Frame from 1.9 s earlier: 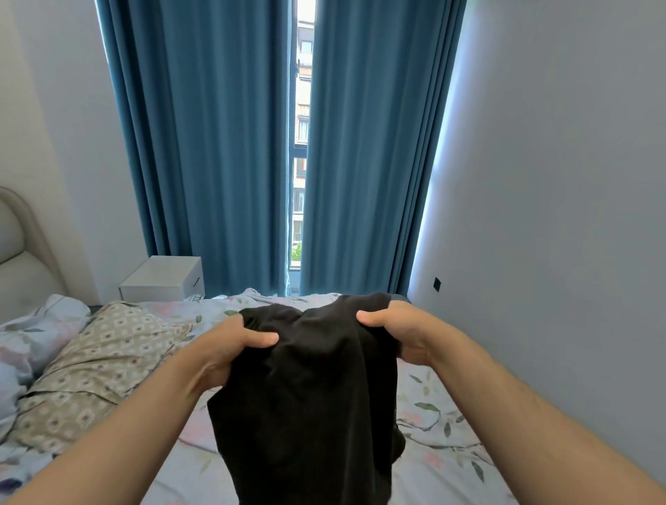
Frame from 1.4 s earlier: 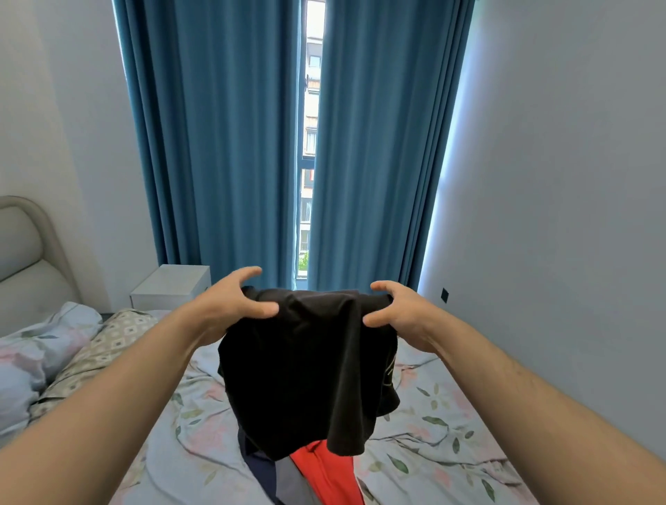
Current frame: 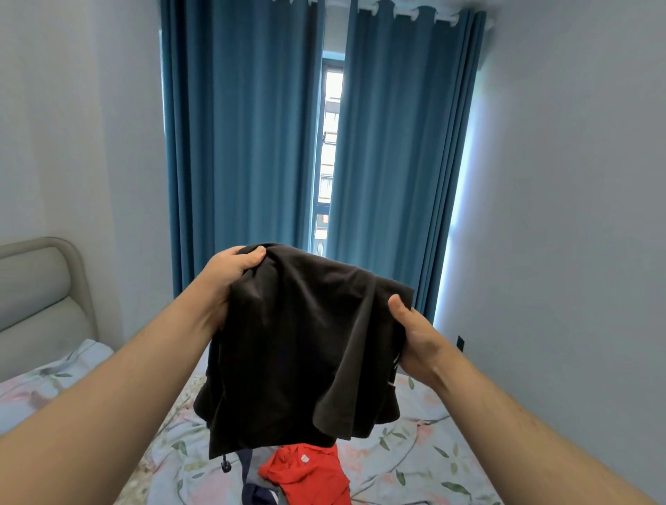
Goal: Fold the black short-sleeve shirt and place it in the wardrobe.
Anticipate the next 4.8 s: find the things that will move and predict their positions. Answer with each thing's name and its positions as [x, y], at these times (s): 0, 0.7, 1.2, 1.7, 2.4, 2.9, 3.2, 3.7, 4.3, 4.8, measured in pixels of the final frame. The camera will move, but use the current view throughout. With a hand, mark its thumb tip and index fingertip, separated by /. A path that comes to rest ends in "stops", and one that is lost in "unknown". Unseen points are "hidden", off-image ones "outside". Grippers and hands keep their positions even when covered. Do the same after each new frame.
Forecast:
black short-sleeve shirt: [304, 349] [282, 368] [306, 343] [252, 401] hidden hidden hidden hidden hidden hidden
left hand: [264, 252]/[270, 254] [229, 272]/[237, 279] [237, 359]/[232, 334] [160, 376]/[172, 355] unknown
right hand: [382, 296]/[365, 304] [342, 302]/[330, 301] [341, 269]/[323, 270] [304, 298]/[285, 305] outside unknown

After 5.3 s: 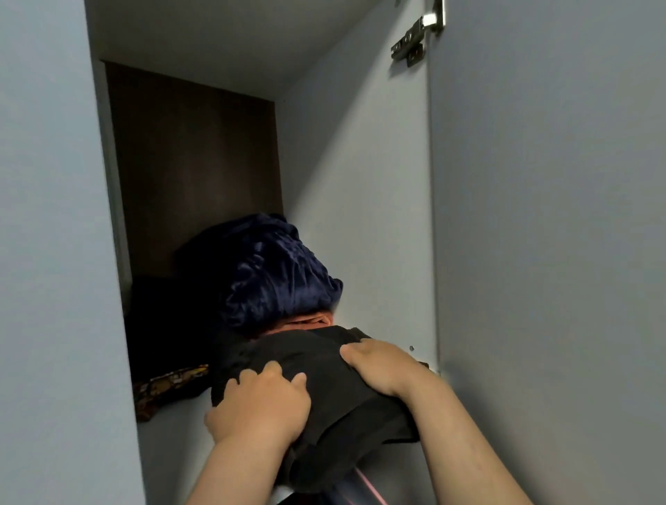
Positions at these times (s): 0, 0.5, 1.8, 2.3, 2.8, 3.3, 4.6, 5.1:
black short-sleeve shirt: [325, 390] [319, 382] [317, 386] [324, 387] [323, 386] [314, 377] [320, 368] [321, 370]
left hand: [297, 368]/[273, 361] [291, 370]/[264, 364] outside [318, 441]/[332, 431] [268, 334]/[275, 335] [291, 374]/[265, 350] [338, 394]/[286, 357] [351, 436]/[302, 369]
right hand: [344, 349]/[342, 377] [326, 354]/[336, 341] outside outside/[368, 490] [328, 352]/[324, 343] [319, 335]/[301, 336] [341, 348]/[353, 336] [382, 386]/[381, 357]

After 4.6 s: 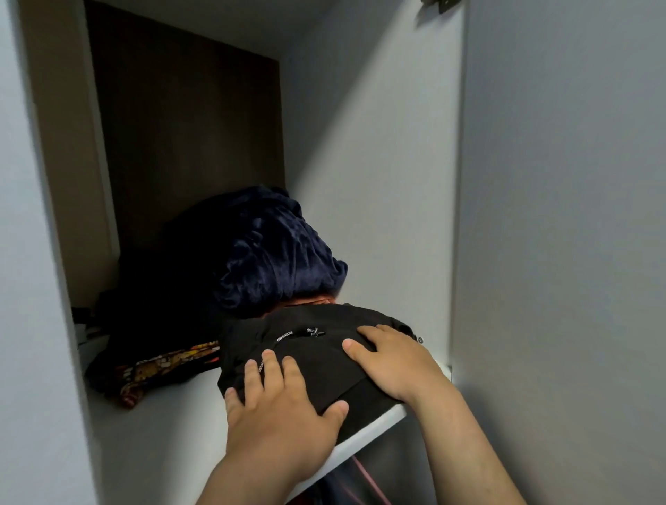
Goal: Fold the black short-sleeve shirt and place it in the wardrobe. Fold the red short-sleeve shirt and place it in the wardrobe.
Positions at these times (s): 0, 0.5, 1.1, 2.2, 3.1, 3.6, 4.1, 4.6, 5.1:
black short-sleeve shirt: [321, 359] [322, 363] [308, 368] hidden hidden hidden hidden hidden hidden
left hand: [340, 391]/[284, 347] [354, 441]/[301, 363] outside unknown
right hand: [344, 339]/[357, 325] [389, 385]/[388, 350] outside unknown

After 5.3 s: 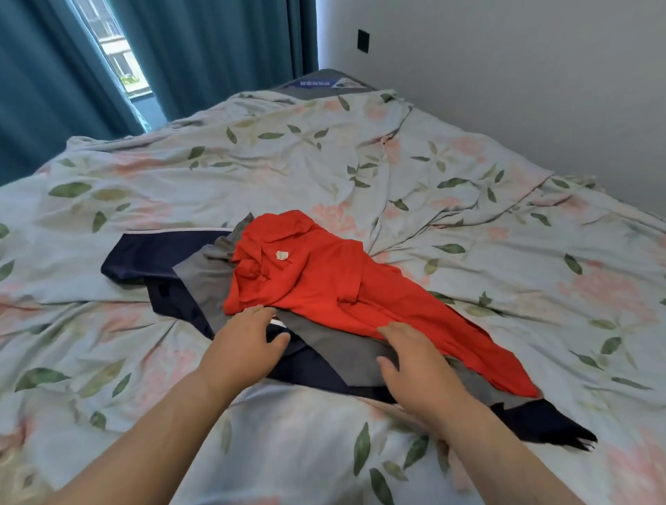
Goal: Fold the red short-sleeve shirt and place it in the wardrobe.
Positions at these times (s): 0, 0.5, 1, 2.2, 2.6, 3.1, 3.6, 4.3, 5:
red polo shirt: [359, 289] [359, 289] [351, 288] [354, 327] [323, 443] [329, 464] [322, 470] [314, 485] [334, 458]
left hand: [285, 332]/[279, 322] [279, 288]/[262, 265] [280, 281]/[253, 264] [249, 305]/[244, 317] [219, 447]/[207, 462] [222, 452]/[236, 450] [216, 492]/[240, 491] outside [246, 493]/[256, 478]
right hand: [379, 358]/[376, 324] [351, 331]/[356, 311] [337, 297]/[346, 272] [357, 351]/[347, 355] outside outside/[290, 490] outside outside outside

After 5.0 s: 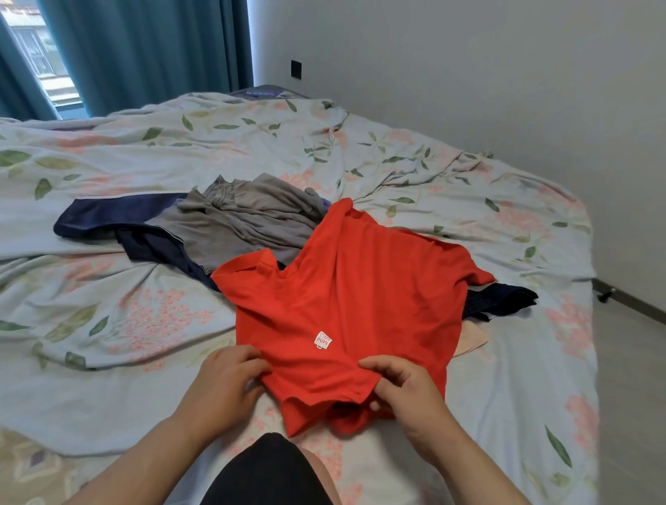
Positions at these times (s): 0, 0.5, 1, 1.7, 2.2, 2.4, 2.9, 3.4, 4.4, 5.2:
red polo shirt: [354, 307] [381, 324] [429, 320] [392, 308] [377, 274] [424, 221] hidden hidden [573, 48] [385, 304]
left hand: [261, 400]/[270, 381] [271, 284]/[280, 286] [332, 446]/[340, 455] [371, 135]/[432, 187] [337, 37]/[388, 55] outside unknown
right hand: [365, 380]/[356, 367] [412, 343]/[408, 356] [498, 312]/[468, 261] [506, 297]/[513, 301] [498, 263]/[488, 255] outside unknown

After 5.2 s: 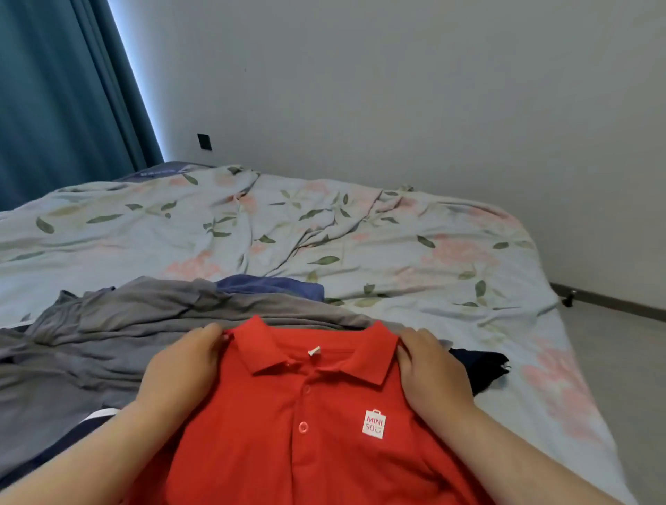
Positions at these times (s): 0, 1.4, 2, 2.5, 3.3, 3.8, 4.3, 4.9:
red polo shirt: [307, 437] outside outside outside [294, 420] [321, 394] [313, 402] [308, 411]
left hand: [224, 340]/[216, 352] outside outside outside [431, 395]/[418, 338] [477, 384]/[446, 326] [413, 316]/[416, 309] [163, 418]/[156, 413]
right hand: [395, 342]/[393, 347] outside outside outside [460, 406]/[454, 397] [496, 372]/[512, 378] [458, 376]/[459, 316] [202, 388]/[215, 343]

